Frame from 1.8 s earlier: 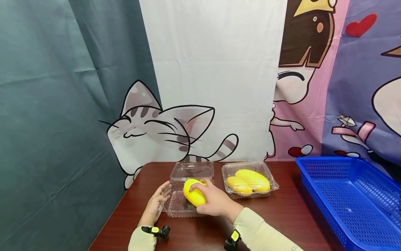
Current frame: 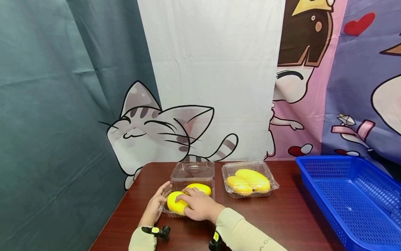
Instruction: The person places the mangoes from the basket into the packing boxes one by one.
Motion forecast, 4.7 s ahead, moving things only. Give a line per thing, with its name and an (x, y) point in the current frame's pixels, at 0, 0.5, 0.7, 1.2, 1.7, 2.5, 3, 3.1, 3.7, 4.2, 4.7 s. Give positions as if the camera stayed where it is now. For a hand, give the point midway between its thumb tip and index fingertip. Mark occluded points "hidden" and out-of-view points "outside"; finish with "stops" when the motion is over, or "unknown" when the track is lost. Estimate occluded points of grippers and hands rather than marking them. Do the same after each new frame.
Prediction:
large yellow mango: (180, 204) (181, 215) (181, 215) (181, 215) (181, 215) (181, 215) (181, 215) (183, 214) (185, 206) (186, 204) (187, 203)
clear plastic clamshell box: (190, 192) (187, 204) (188, 204) (187, 203) (185, 201) (185, 205) (186, 204) (187, 203) (188, 198) (189, 196) (189, 195)
left hand: (167, 192) (163, 194) (164, 192) (166, 189) (161, 184) (161, 186) (163, 188) (164, 187) (163, 184) (163, 183) (167, 188)
right hand: (180, 206) (205, 185) (208, 186) (213, 189) (209, 186) (211, 187) (212, 186) (212, 186) (212, 185) (210, 181) (206, 187)

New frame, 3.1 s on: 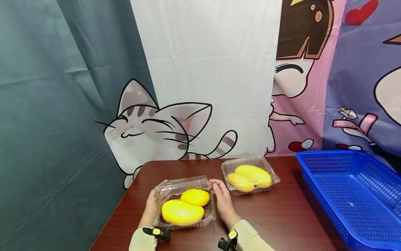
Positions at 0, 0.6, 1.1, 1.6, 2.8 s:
large yellow mango: (182, 213) (185, 204) (185, 203) (186, 201) (187, 188)
clear plastic clamshell box: (185, 202) (187, 197) (188, 194) (188, 194) (190, 182)
small yellow mango: (195, 197) (197, 191) (197, 187) (197, 187) (198, 177)

